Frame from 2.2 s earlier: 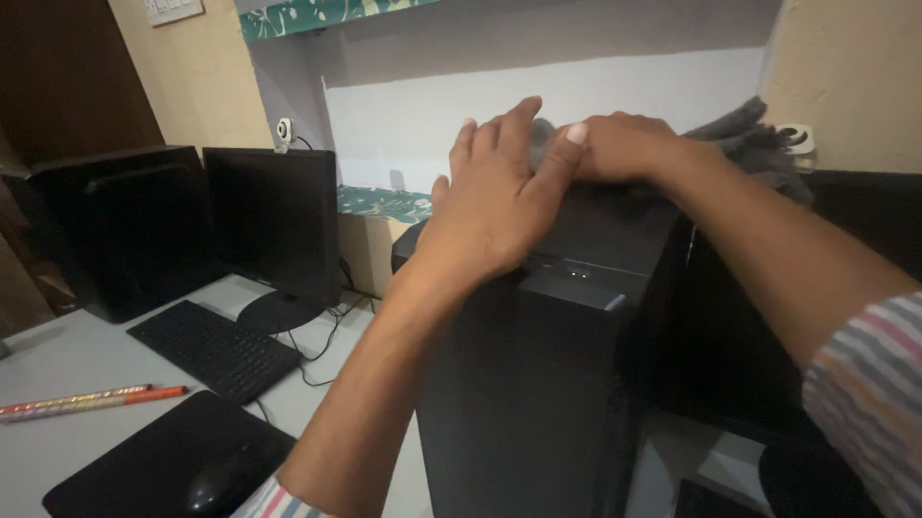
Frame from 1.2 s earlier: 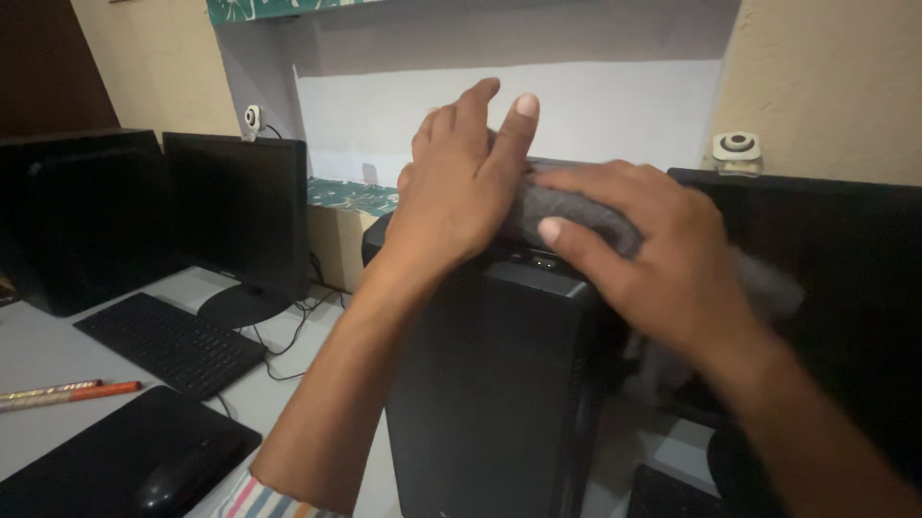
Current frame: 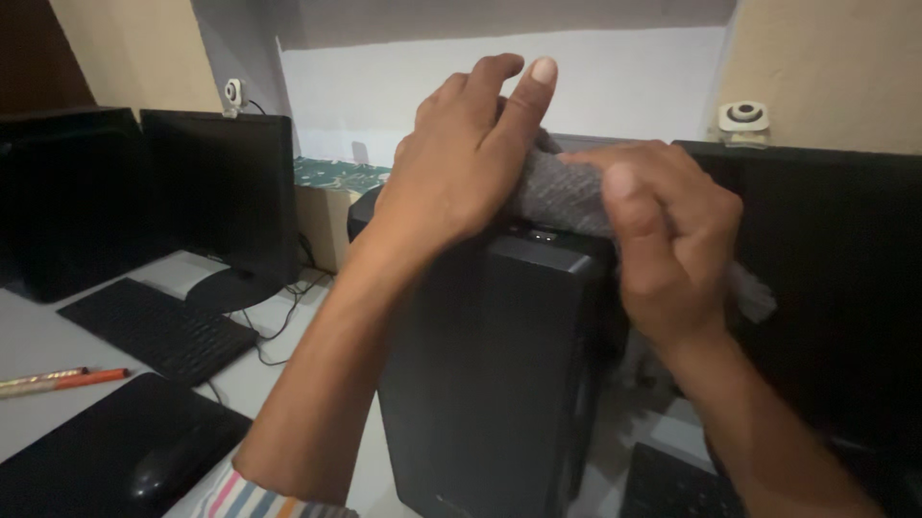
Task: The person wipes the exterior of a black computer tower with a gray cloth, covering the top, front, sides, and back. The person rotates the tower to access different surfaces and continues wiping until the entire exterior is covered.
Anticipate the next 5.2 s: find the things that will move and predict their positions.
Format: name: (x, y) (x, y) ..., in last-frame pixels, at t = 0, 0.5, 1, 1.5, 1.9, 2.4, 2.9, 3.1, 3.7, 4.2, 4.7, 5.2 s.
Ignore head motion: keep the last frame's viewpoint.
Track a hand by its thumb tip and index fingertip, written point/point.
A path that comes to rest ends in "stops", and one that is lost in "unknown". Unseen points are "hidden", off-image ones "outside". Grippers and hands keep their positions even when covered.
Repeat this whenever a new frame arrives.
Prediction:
gray cloth: (591, 201) (625, 140) (612, 185) (631, 157) (644, 152) (656, 217) (665, 237) (660, 251) (666, 215) (650, 275) (626, 382) (610, 395)
left hand: (540, 75)/(513, 63) (551, 83)/(521, 72) (543, 80)/(517, 83) (552, 83)/(521, 75) (550, 82)/(522, 77) (546, 82)/(516, 84) (550, 83)/(517, 87) (549, 86)/(517, 90) (549, 88)/(518, 91) (547, 85)/(516, 87) (550, 90)/(515, 87) (553, 97)/(520, 90)
right hand: (621, 184)/(582, 166) (650, 114)/(631, 118) (657, 188)/(627, 170) (670, 152)/(649, 145) (677, 161)/(664, 151) (668, 275)/(672, 226) (672, 277)/(679, 237) (653, 299)/(672, 252) (670, 230)/(678, 212) (627, 337)/(666, 287) (585, 444)/(631, 389) (570, 432)/(610, 354)

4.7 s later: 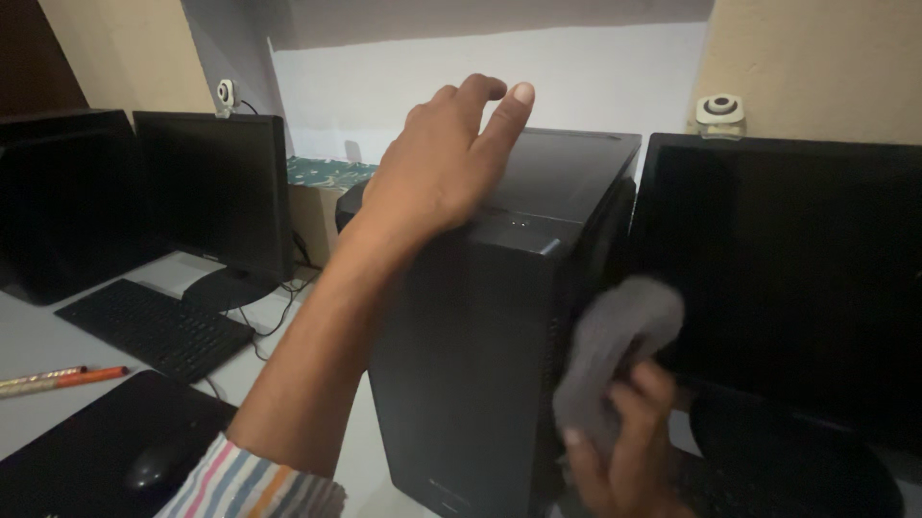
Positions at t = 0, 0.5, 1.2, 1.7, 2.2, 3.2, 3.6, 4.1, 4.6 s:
gray cloth: (605, 363) (585, 368) (579, 230) (583, 437) (573, 290) (567, 242) (587, 419) (597, 352) outside
left hand: (522, 90)/(494, 89) (525, 97)/(499, 92) (526, 102)/(500, 101) (536, 101)/(510, 103) (536, 105)/(514, 110) (539, 140)/(516, 129) (549, 117)/(525, 121) (505, 192)/(512, 178) (652, 463)/(698, 412)
right hand: (568, 422)/(609, 368) (550, 405)/(583, 329) (574, 355)/(581, 259) outside/(516, 505) (531, 413)/(504, 356) (547, 339)/(544, 253) (532, 514)/(529, 463) (572, 448)/(544, 407) outside

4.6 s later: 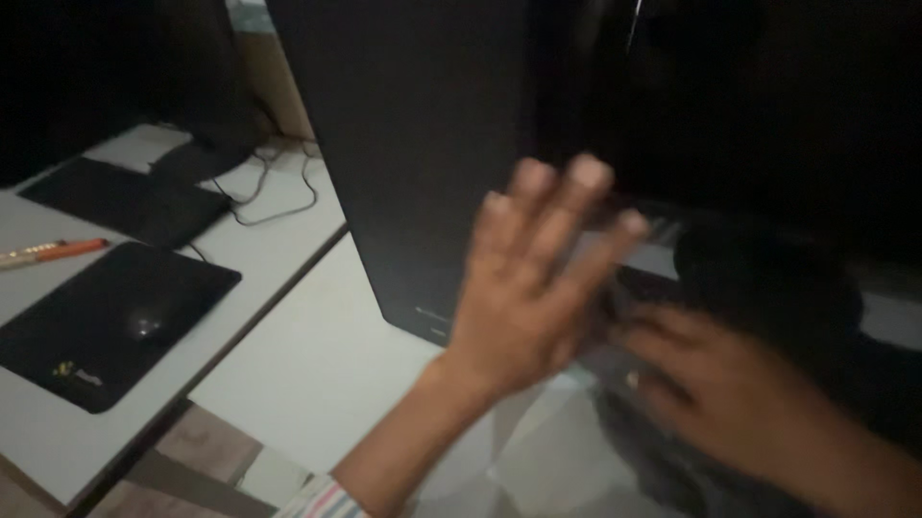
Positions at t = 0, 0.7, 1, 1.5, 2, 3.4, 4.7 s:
gray cloth: (677, 432) (737, 468) (738, 473) (644, 404) (686, 476) (563, 424) (607, 308)
black computer tower: (454, 137) (454, 137) (454, 137) (454, 137) (454, 137) (464, 149) (415, 137)
black keyboard: (807, 353) (791, 377) (795, 377) (812, 376) (805, 371) (601, 180) (601, 180)
left hand: (586, 270)/(630, 210) (633, 309)/(617, 288) (627, 285)/(628, 273) (647, 274)/(652, 262) (631, 275)/(638, 274) (530, 159)/(569, 83) (318, 148)/(286, 98)
right hand: (624, 395)/(610, 342) (581, 506)/(561, 416) (571, 446)/(574, 394) (590, 338)/(589, 337) outside/(533, 471) (472, 493)/(449, 452) (509, 322)/(523, 283)

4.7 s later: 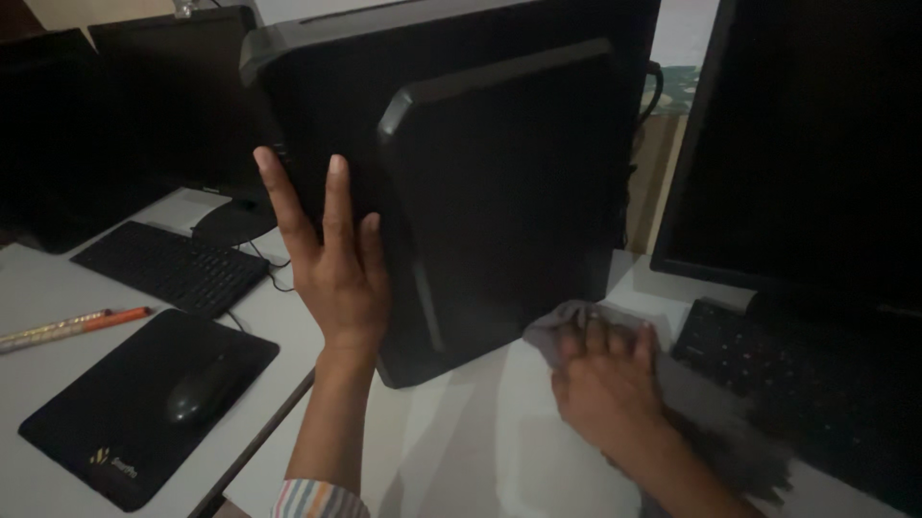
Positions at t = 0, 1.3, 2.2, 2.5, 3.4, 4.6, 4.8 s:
gray cloth: (663, 374) (485, 131) (584, 179) (586, 143) (508, 139) (527, 250) (496, 137)
left hand: (367, 209)/(339, 166) outside/(340, 38) outside/(331, 18) outside/(331, 26) outside/(335, 28) outside/(335, 53) outside/(327, 49)
right hand: (554, 382)/(570, 339) (383, 165)/(389, 75) (565, 153)/(620, 108) (553, 140)/(604, 86) (419, 178)/(398, 111) (540, 203)/(511, 156) (497, 105)/(490, 4)

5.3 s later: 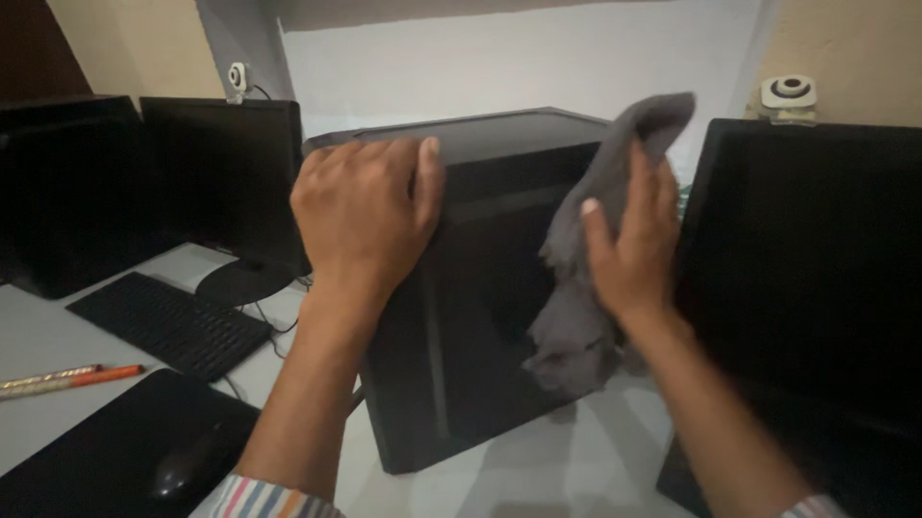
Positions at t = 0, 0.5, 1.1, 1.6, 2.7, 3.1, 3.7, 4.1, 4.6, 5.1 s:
gray cloth: (594, 245) (644, 240) (630, 246) (631, 261) (638, 257) (636, 257) (648, 270) (646, 275) (686, 273) (655, 392)
left hand: (427, 143)/(413, 168) (419, 148)/(405, 181) (420, 149)/(405, 187) (418, 153)/(406, 183) (391, 149)/(382, 174) (374, 143)/(370, 160) (329, 150)/(328, 154) (338, 154)/(335, 163) (337, 150)/(335, 165) (331, 147)/(333, 162)
right hand: (588, 206)/(631, 140) (600, 136)/(617, 131) (607, 146)/(624, 137) (622, 159)/(641, 151) (628, 163)/(646, 158) (625, 162)/(646, 158) (627, 164)/(650, 150) (629, 169)/(651, 161) (639, 174)/(659, 159) (622, 323)/(652, 285)

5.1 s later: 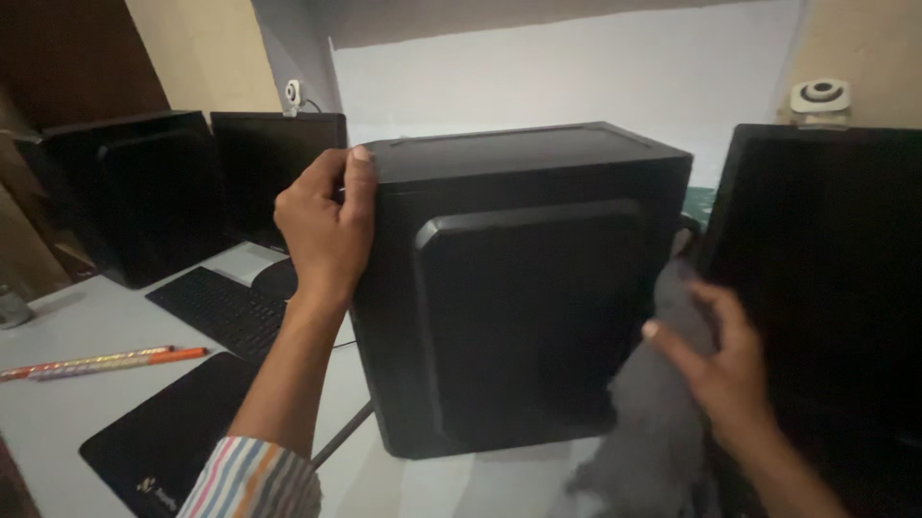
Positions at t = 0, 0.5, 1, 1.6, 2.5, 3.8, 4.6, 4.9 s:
gray cloth: (663, 396) (603, 423) (603, 423) (595, 432) (694, 204) (653, 248) (580, 436) (613, 432)
black computer tower: (511, 291) (509, 292) (506, 298) (511, 290) (495, 282) (480, 302) (491, 296) (502, 281)
left hand: (359, 147)/(364, 160) (347, 146)/(353, 147) (345, 149)/(350, 148) (371, 138)/(364, 139) (512, 143)/(490, 158) (521, 148)/(498, 173) (498, 173)/(490, 162) (322, 135)/(333, 126)
right hand: (651, 322)/(688, 284) (739, 209)/(703, 209) (689, 203)/(693, 187) (562, 458)/(542, 421) (607, 104)/(594, 124) (590, 243)/(652, 192) (554, 445)/(547, 417) (596, 373)/(589, 358)

